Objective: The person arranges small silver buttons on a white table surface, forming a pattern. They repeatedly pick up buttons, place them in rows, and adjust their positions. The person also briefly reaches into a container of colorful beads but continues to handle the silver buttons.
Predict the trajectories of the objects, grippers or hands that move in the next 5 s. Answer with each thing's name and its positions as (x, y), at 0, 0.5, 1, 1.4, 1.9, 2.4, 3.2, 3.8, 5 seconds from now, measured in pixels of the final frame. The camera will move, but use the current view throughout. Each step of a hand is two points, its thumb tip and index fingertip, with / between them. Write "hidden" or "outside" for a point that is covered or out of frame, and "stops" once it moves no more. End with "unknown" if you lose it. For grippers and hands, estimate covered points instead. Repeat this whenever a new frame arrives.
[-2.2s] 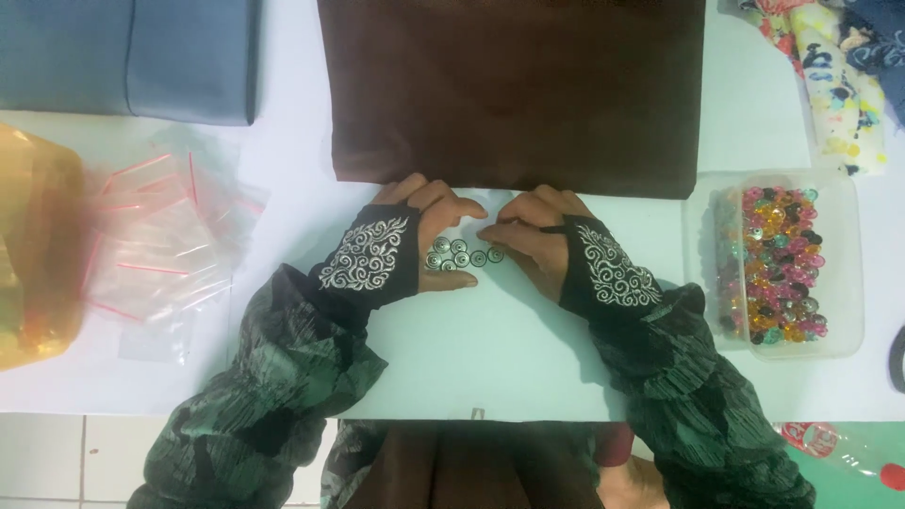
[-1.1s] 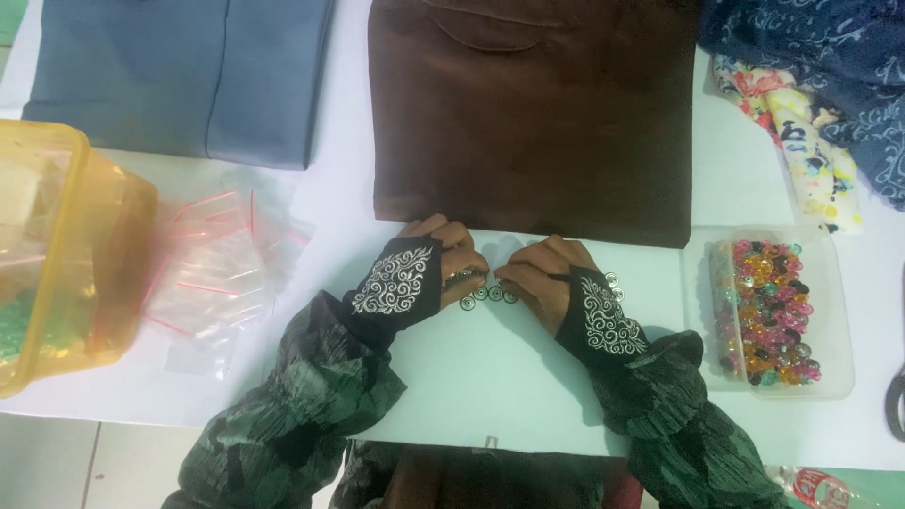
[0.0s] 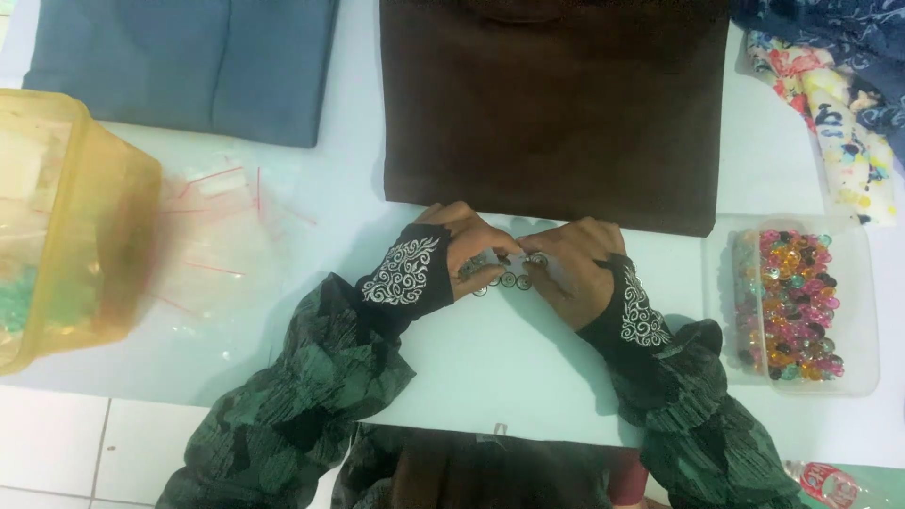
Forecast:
left hand: (516, 266)/(488, 260) (502, 268)/(500, 252) (499, 259)/(499, 260) (487, 243)/(490, 246) (494, 253)/(500, 255) (494, 250)/(494, 256) (479, 232)/(489, 235) (464, 213)/(484, 213) (480, 276)/(474, 263)
right hand: (532, 265)/(523, 253) (534, 262)/(527, 241) (532, 263)/(521, 250) (539, 260)/(528, 256) (513, 267)/(513, 270) (560, 250)/(555, 254) (588, 290)/(585, 288) (480, 267)/(480, 259) (575, 280)/(574, 279)

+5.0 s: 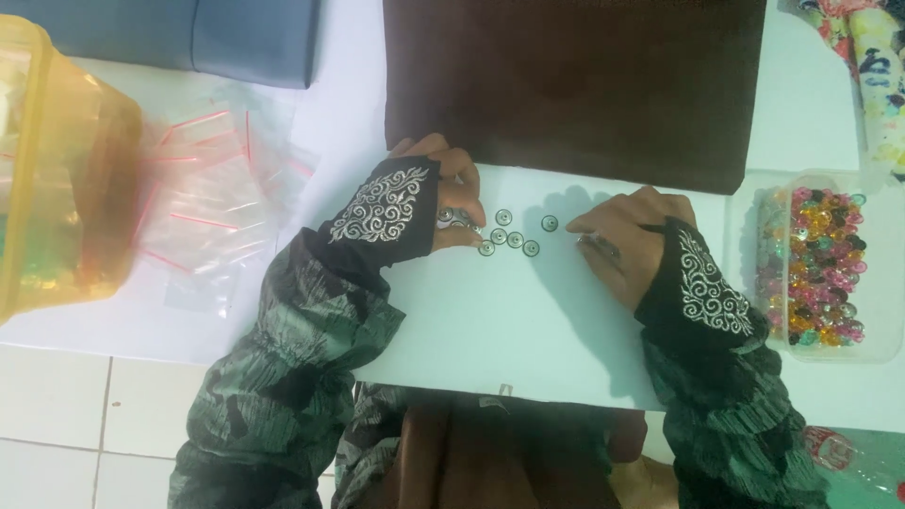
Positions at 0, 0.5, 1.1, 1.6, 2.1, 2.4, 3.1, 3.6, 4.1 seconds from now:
small silver button: (549, 223) (537, 226) (525, 221) stops
small silver button: hidden (499, 210) (499, 195) (525, 232) (605, 203) (588, 217) (582, 223) stops
left hand: (488, 234)/(482, 220) (509, 212)/(513, 205) (500, 190)/(506, 162) (527, 244)/(532, 200) (499, 189)/(502, 180) (497, 180)/(501, 179) (484, 168)/(493, 167) stops
right hand: (589, 240)/(587, 239) (544, 224)/(535, 220) (538, 227)/(527, 204) (517, 237)/(510, 220) (604, 211)/(599, 198) (601, 219)/(588, 209) (653, 244)/(638, 215) (638, 242)/(636, 224) (612, 245)/(616, 214)

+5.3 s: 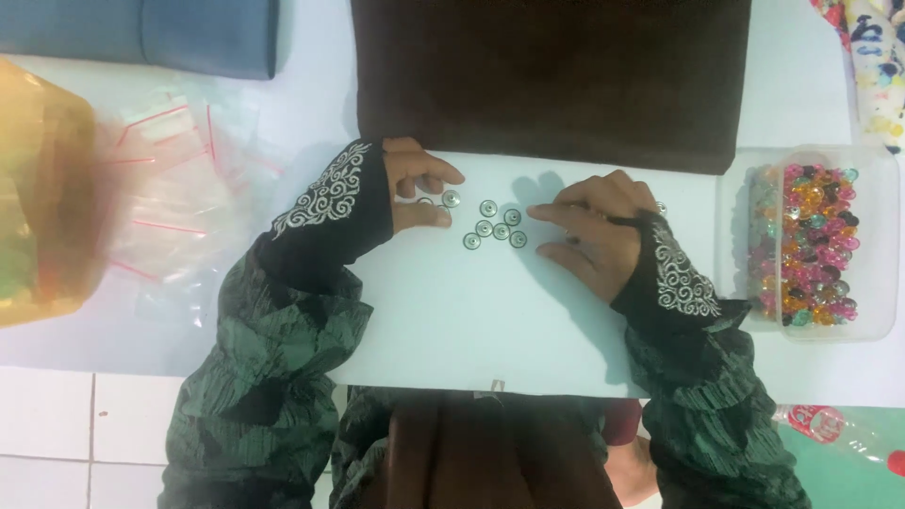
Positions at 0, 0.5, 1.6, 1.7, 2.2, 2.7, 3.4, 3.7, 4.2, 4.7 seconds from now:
left hand: (447, 212)/(455, 185) (462, 244)/(478, 204) (678, 220)/(745, 225) (689, 209)/(754, 212) (759, 219)/(819, 207) (725, 190)/(756, 179) (817, 181)/(857, 167) (833, 191)/(863, 180) (823, 233)/(833, 228) (745, 250)/(758, 241)
right hand: (543, 243)/(540, 216) (515, 236)/(512, 217) (746, 300)/(729, 287) (761, 279)/(723, 255) (796, 233)/(773, 225) (806, 242)/(800, 223) (760, 210)/(755, 194) (811, 238)/(803, 231) (826, 243)/(815, 235) (819, 283)/(820, 276)

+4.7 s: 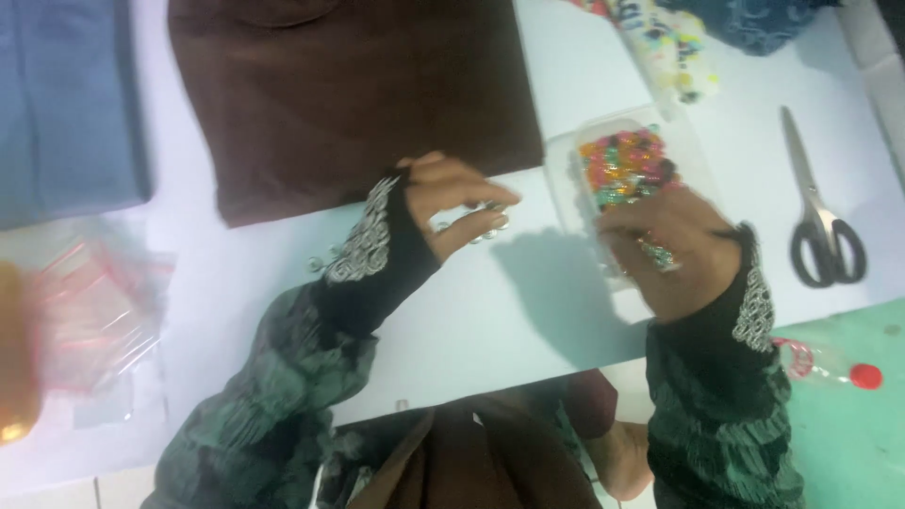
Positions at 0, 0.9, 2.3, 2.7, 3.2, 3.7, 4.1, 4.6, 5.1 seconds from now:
left hand: (506, 217)/(517, 206) (431, 244)/(427, 252) (427, 240)/(425, 252) (435, 235)/(428, 248) (432, 234)/(428, 244) (385, 228)/(395, 213) (374, 229)/(382, 211) (602, 210)/(615, 194) (639, 192)/(627, 188)
right hand: (603, 224)/(598, 219) (479, 257)/(477, 254) (480, 206)/(470, 204) (505, 196)/(491, 190) (496, 208)/(489, 202) (495, 207)/(484, 199) (495, 276)/(487, 272) (695, 237)/(681, 234) (646, 179)/(636, 174)

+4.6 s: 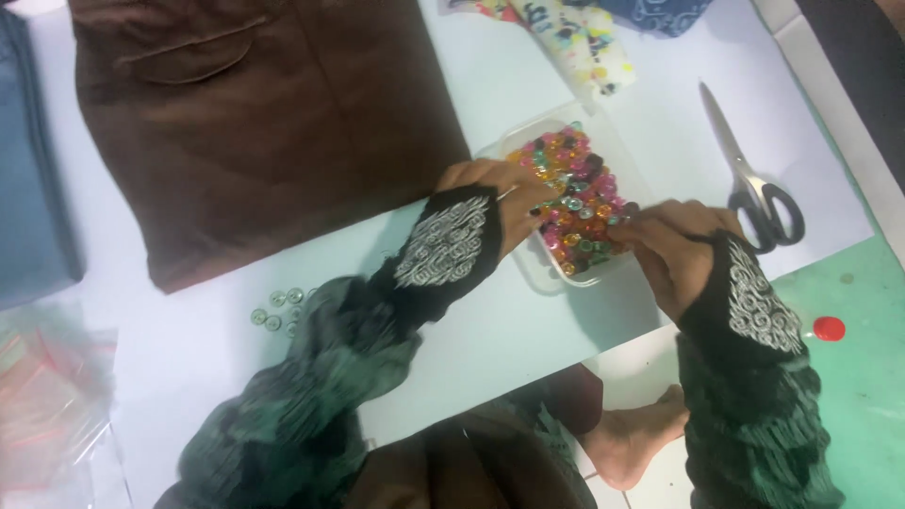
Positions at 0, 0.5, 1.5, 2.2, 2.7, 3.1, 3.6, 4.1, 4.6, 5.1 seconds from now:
small silver button: hidden hidden hidden hidden (361, 260) (261, 267) (262, 278) (268, 279) (280, 282) (296, 277)
small silver button: hidden hidden hidden hidden (457, 300) (288, 303) (305, 275) (281, 277) (271, 285) (361, 228)
left hand: (533, 218)/(542, 200) (571, 191)/(561, 188) (544, 171)/(554, 163) (555, 190)/(564, 176) (365, 271)/(355, 254) (262, 268)/(259, 260) (253, 248)/(251, 248) (269, 252)/(263, 254) (280, 262)/(270, 264) (299, 284)/(287, 283)
right hand: (623, 231)/(610, 230) (577, 177)/(567, 173) (574, 178)/(564, 167) (571, 197)/(568, 181) (454, 304)/(448, 287) (299, 305)/(286, 300) (320, 281)/(314, 276) (289, 282)/(283, 263) (275, 291)/(263, 281) (368, 229)/(360, 220)

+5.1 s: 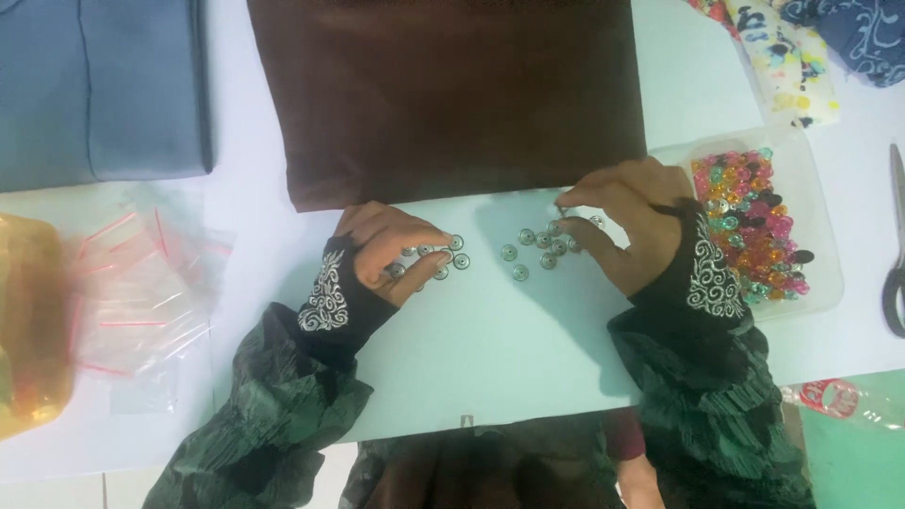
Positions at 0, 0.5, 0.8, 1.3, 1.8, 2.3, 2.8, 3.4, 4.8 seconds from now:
small silver button: (556, 213) (549, 237) (628, 246) hidden hidden hidden hidden hidden hidden
small silver button: hidden hidden hidden hidden hidden hidden hidden (833, 242) (692, 271)
left hand: (458, 252)/(443, 247) (452, 256)/(438, 248) (515, 288)/(528, 276) (774, 245)/(740, 215) (753, 227)/(726, 204) (782, 228)/(758, 209) (817, 238)/(809, 230) (815, 251)/(815, 235) (509, 238)/(527, 236)
right hand: (562, 216)/(560, 205) (558, 243)/(554, 233) (632, 258)/(638, 241) (745, 211)/(743, 200) (756, 208)/(760, 205) (803, 240)/(803, 230) (867, 232)/(882, 208) (830, 244)/(824, 223) (701, 272)/(699, 259)

